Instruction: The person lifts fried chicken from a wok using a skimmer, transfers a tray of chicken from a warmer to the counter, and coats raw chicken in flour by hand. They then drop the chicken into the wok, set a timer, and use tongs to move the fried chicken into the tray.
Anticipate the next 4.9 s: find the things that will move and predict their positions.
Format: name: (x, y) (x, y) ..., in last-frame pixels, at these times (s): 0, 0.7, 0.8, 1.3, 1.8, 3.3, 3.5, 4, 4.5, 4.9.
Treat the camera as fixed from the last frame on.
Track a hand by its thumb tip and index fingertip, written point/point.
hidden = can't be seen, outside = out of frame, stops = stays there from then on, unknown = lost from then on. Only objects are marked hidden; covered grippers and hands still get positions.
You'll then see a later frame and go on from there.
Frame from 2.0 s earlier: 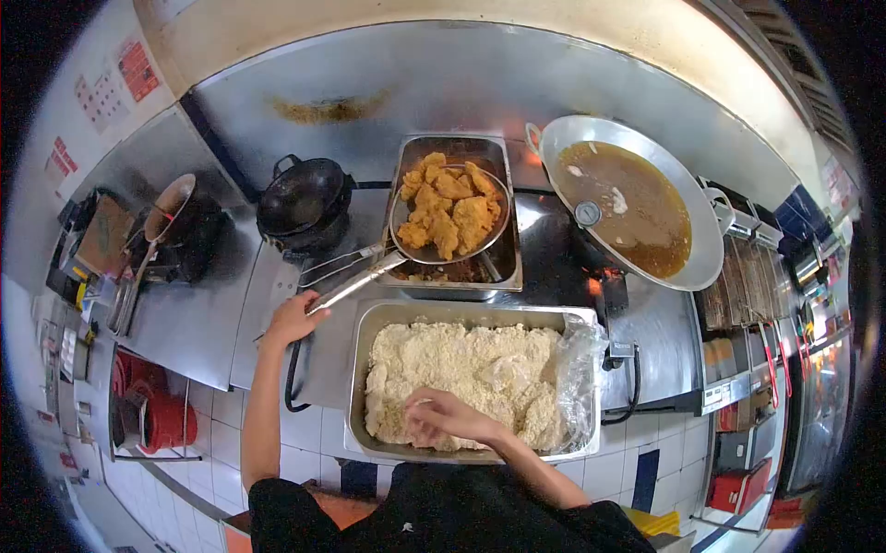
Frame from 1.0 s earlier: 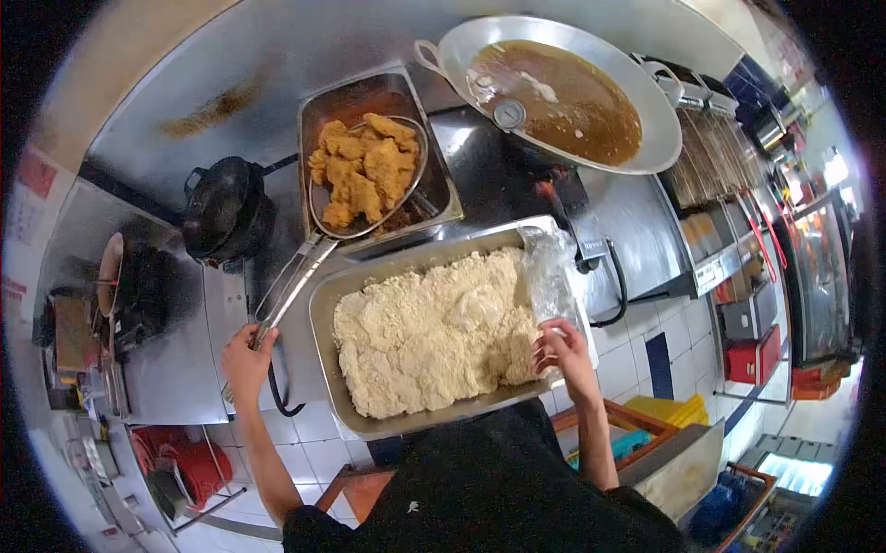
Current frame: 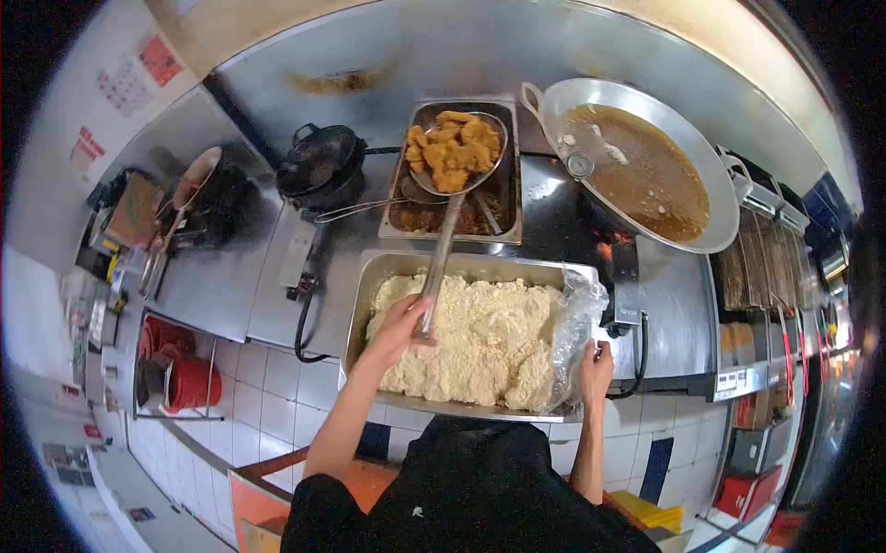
metal skimmer with fried chicken: (454, 160) (770, 239) stops
steel tray of breaded chicken with plastic wrap: (473, 339) (473, 344) (471, 345) (446, 346) (435, 359) (419, 344) (434, 401) stops
left hand: (428, 300)/(434, 306) (350, 368)/(340, 360) (350, 380)/(343, 372) (337, 360)/(328, 353) (344, 344)/(345, 346) (407, 491)/(399, 488) (513, 514)/(507, 513) (618, 463)/(608, 463) (768, 461)/(765, 459) (790, 480)/(787, 481)
right hand: (592, 340)/(595, 346) (601, 348)/(613, 345) (588, 337)/(595, 334) (603, 333)/(611, 338) (593, 355)/(598, 354) (539, 376)/(521, 376) (606, 436)/(595, 432) (736, 472)/(728, 470) (763, 516)/(762, 513) (777, 521)/(775, 519)

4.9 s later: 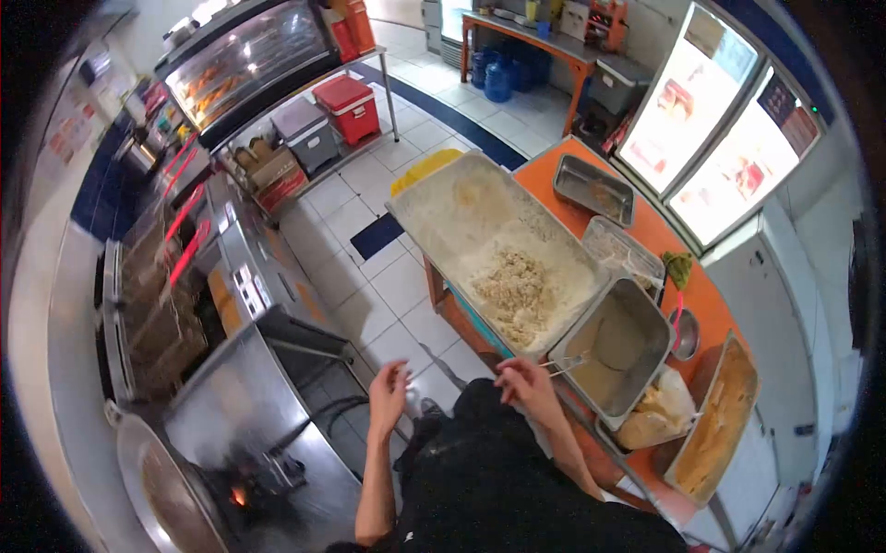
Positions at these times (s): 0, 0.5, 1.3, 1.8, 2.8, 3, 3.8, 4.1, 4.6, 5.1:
left hand: (405, 371)/(406, 362) (466, 188)/(462, 192) (475, 190)/(478, 195) (489, 194)/(490, 184) (525, 217)/(541, 226) (523, 209)/(535, 219) (498, 220)/(499, 215) (514, 208)/(525, 224) (527, 219)/(539, 232) (537, 248)/(544, 259)
right hand: (506, 371)/(501, 369) (540, 262)/(534, 265) (485, 208)/(491, 209) (515, 224)/(522, 224) (512, 239)/(517, 237) (503, 235)/(511, 230) (460, 226)/(469, 228) (499, 224)/(504, 229) (512, 264)/(520, 267) (700, 395)/(687, 411)

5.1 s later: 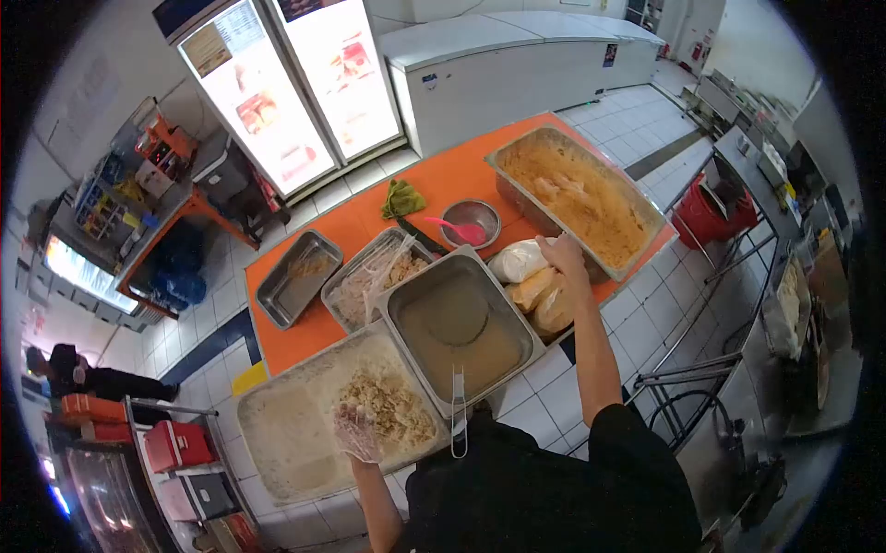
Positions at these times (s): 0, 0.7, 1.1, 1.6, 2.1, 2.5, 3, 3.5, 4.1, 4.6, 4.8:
plastic bag of white flour: (519, 260) (521, 260) (523, 260) (516, 235) (359, 340) (305, 402) (297, 395) (292, 395) (324, 398) (386, 279) (467, 243)
left hand: (331, 410)/(344, 406) (348, 420)/(358, 410) (335, 427)/(341, 419) (346, 394)/(354, 389) (365, 379)/(388, 350) (281, 430)/(290, 415) (284, 418)/(283, 407) (263, 412)/(266, 393) (332, 422)/(347, 412) (376, 395)/(368, 373) (374, 400)/(372, 383)
right hand: (543, 237)/(555, 255) (541, 241)/(555, 259) (550, 245)/(554, 256) (511, 199)/(521, 203) (349, 334)/(368, 329) (340, 385)/(343, 383) (341, 378)/(341, 360) (327, 378)/(328, 374) (264, 371)/(271, 373) (367, 224)/(378, 231) (453, 186)/(464, 202)

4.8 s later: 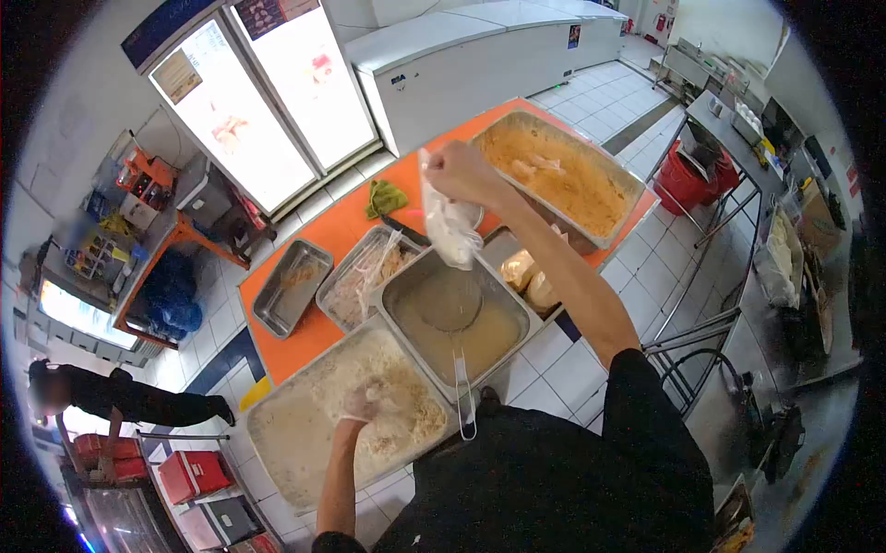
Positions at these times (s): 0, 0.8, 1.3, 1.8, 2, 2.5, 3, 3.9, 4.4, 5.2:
plastic bag of white flour: (450, 224) (506, 232) stops
bunch of flour-coated chicken pieces: (388, 411) (394, 397) (376, 403) (398, 405) (379, 399) (399, 406) (408, 407) (372, 395) (388, 411) (395, 403)
left hand: (380, 396)/(376, 378) (415, 410)/(405, 388) (368, 397)/(361, 388) (413, 415)/(407, 398) (400, 405)/(399, 387) (423, 409)/(418, 388) (426, 419)/(430, 397) (371, 404)/(371, 393) (417, 432)/(421, 411) (394, 402)/(402, 384)
right hand: (429, 170)/(442, 184) (519, 211)/(518, 216) (531, 212)/(532, 219) (546, 235)/(551, 243) (574, 323)/(574, 329) (547, 419)/(548, 424) (551, 451)/(551, 456) (549, 435)/(549, 436) (529, 470)/(529, 471) (492, 514)/(491, 513)

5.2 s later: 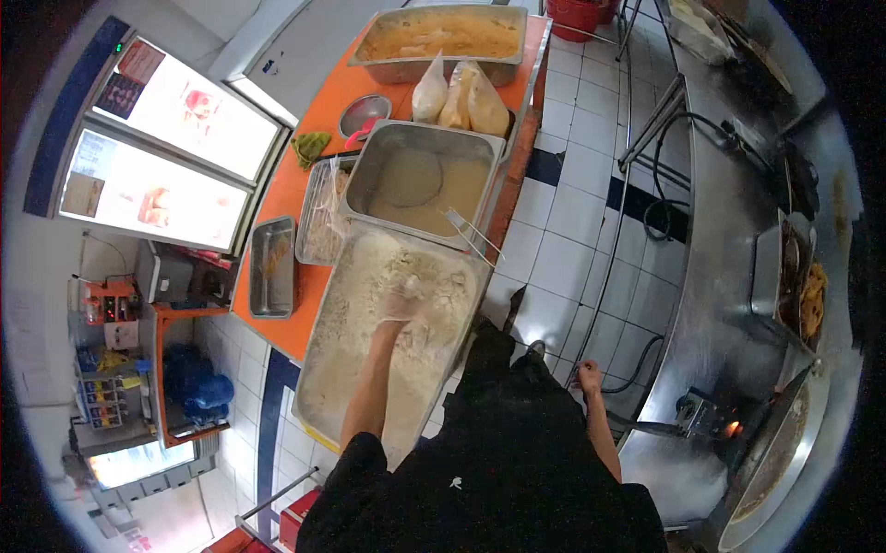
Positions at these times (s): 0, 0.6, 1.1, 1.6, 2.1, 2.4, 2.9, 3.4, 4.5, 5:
bunch of flour-coated chicken pieces: (415, 293) (406, 283) (413, 294) (406, 295) (411, 300) (395, 294) (397, 298) (404, 284) (395, 313) (391, 299)
left hand: (417, 299)/(415, 279) (411, 302)/(409, 290) (424, 299)/(419, 275) (414, 307)/(412, 293) (437, 313)/(426, 284) (408, 292)/(397, 283) (411, 309)/(399, 298) (412, 286)/(402, 278) (400, 323)/(398, 298) (402, 307)/(397, 296)
right hand: (579, 363)/(577, 364) (578, 375)/(575, 376) (579, 379)/(578, 381) (575, 379)/(573, 384) (576, 382)/(571, 383) (579, 378)/(572, 380) (580, 373)/(576, 375) (577, 378)/(574, 378) (577, 388)/(574, 391) (574, 400)/(569, 403)

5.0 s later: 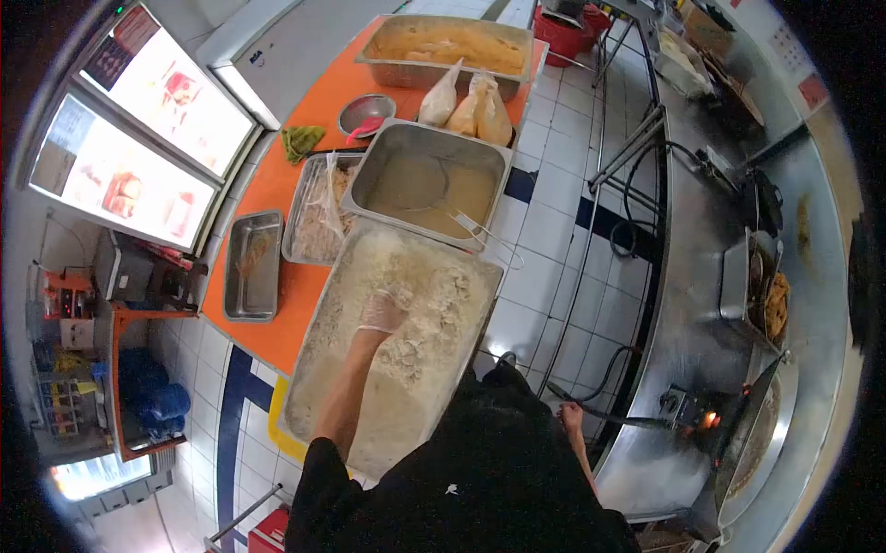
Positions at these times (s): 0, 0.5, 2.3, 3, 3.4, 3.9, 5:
bunch of flour-coated chicken pieces: (395, 301) (388, 315) (756, 424) (753, 503) hidden hidden hidden
left hand: (409, 309)/(402, 298) (407, 326)/(401, 306) (764, 433)/(769, 435) (707, 498)/(709, 500) (506, 540)/(501, 540) (422, 360)/(404, 364) (440, 300)/(410, 301)
right hand: (563, 403)/(558, 406) (563, 405)/(559, 408) (502, 432)/(496, 430) (557, 533)/(555, 536) (499, 443)/(493, 441) (539, 269)/(541, 272) (543, 246)/(543, 250)

